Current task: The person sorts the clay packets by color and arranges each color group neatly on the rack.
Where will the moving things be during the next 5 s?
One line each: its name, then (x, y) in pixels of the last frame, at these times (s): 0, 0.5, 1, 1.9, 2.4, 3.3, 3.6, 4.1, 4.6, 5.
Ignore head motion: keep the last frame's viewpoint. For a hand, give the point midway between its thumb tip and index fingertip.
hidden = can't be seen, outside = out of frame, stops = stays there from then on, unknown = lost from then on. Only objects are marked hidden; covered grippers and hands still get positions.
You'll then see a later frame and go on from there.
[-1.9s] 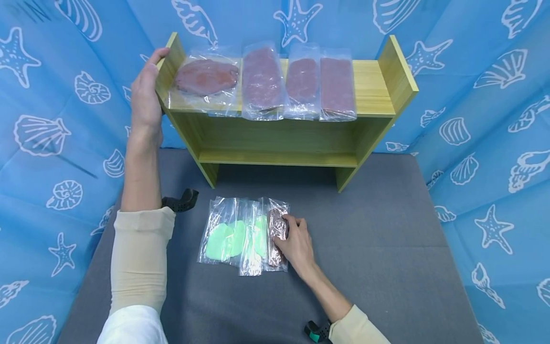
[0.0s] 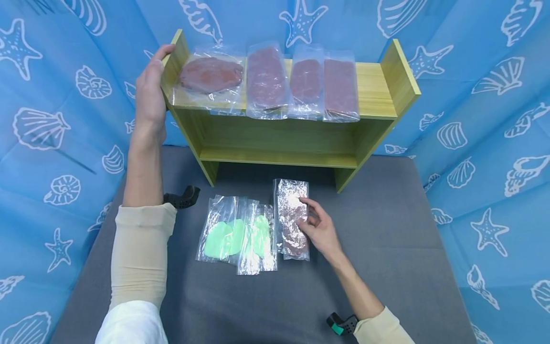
brown clay packet: (293, 220) (302, 211) (311, 208) (340, 194) (360, 184) (412, 143) (417, 118) (400, 95) (389, 85) (384, 77)
right hand: (303, 211) (317, 201) (325, 198) (364, 184) (386, 174) (446, 129) (448, 101) (426, 77) (409, 64) (403, 56)

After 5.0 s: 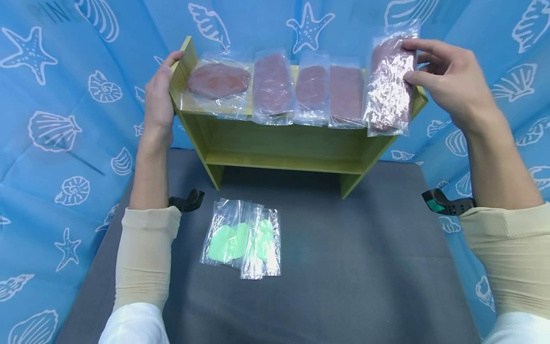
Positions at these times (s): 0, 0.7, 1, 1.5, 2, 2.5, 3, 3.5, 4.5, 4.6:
brown clay packet: (391, 83) (380, 91) stops
left hand: (180, 59) (181, 59) (180, 59) (178, 61) (170, 78) (172, 125) (189, 166) (206, 200) (215, 235) (216, 237)
right hand: (410, 62) (410, 59) (410, 61) (412, 65) (417, 71) (416, 75) stops

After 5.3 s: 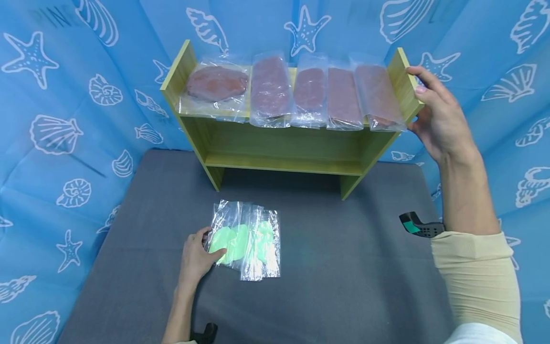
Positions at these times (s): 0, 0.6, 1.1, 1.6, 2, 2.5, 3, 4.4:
wide green clay packet: (223, 234) (224, 233) (224, 232) (221, 226) (225, 222) (227, 217) (229, 211) (231, 164)
left hand: (223, 238) (226, 239) (228, 238) (228, 235) (230, 235) (230, 230) (230, 228) (234, 183)

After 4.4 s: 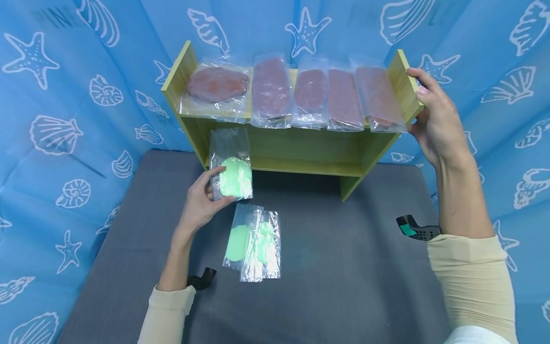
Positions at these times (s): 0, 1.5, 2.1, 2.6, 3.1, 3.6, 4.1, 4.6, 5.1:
wide green clay packet: (231, 164) (228, 142) stops
left hand: (235, 184) (227, 154) (221, 156) (218, 173) (224, 191) (231, 213) (235, 228) (237, 236) (243, 238)

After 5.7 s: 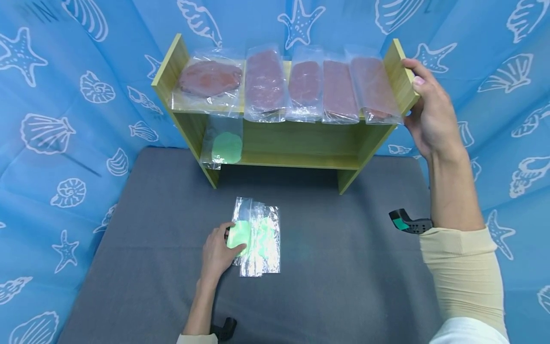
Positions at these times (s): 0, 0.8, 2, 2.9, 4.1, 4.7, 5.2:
oval green clay packet: (240, 231) (240, 228) (237, 217) (230, 196) (250, 155) (260, 149) (262, 146)
left hand: (246, 235) (246, 232) (242, 229) (234, 209) (255, 163) (261, 152) (262, 150)

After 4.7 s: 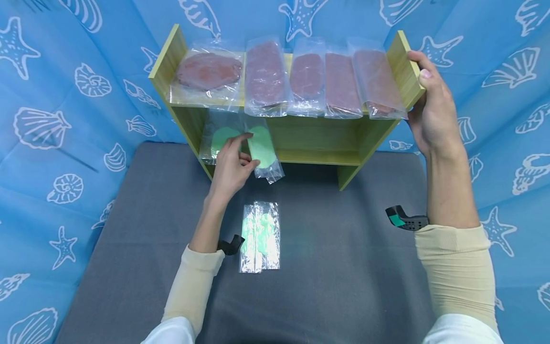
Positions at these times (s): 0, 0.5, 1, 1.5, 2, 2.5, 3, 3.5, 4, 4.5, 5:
left hand: (261, 148) (262, 146) (265, 149) (263, 150) (254, 161) (247, 184) (248, 204) (247, 224) (252, 234) stops

